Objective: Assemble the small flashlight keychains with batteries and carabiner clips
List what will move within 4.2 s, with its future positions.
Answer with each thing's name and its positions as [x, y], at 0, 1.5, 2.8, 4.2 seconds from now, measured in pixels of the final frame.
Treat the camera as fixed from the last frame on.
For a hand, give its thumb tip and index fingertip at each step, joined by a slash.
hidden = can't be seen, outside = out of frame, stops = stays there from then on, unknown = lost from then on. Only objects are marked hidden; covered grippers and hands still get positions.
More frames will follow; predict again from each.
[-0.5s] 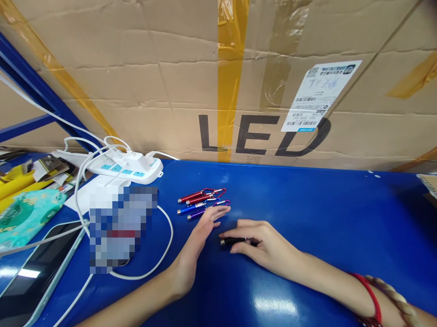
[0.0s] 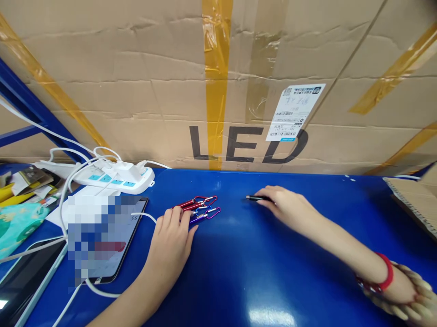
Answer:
black flashlight keychain: [259, 198] [278, 195] stops
purple flashlight keychain: [201, 217] [230, 235] stops
left hand: [193, 222]/[192, 215] [211, 235]/[210, 221] [203, 223]/[211, 226] [207, 226]/[215, 228]
right hand: [260, 200]/[254, 199] [223, 242]/[214, 234] [220, 245]/[214, 236] [221, 243]/[215, 241]

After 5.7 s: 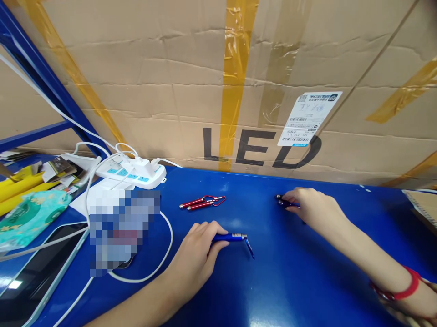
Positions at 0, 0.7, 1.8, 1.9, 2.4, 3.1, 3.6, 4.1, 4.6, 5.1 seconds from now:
blue flashlight keychain: [231, 237] [242, 244] [245, 234] [245, 234] [244, 233] [244, 236] [243, 236] [245, 240] [244, 240] [280, 214]
left hand: [223, 237]/[227, 237] [230, 247]/[235, 244] [214, 223]/[226, 218] [213, 220]/[226, 217] [207, 215]/[223, 215] [205, 215]/[226, 219] [207, 215]/[223, 215] [210, 217]/[225, 217] [206, 214]/[224, 217] [199, 211]/[202, 203]
right hand: [288, 204]/[281, 199] [234, 247]/[220, 246] [232, 243]/[227, 239] [232, 243]/[228, 241] [233, 241]/[224, 234] [233, 244]/[227, 240] [233, 244]/[226, 239] [231, 248]/[227, 245] [233, 250]/[223, 241] [280, 216]/[270, 215]

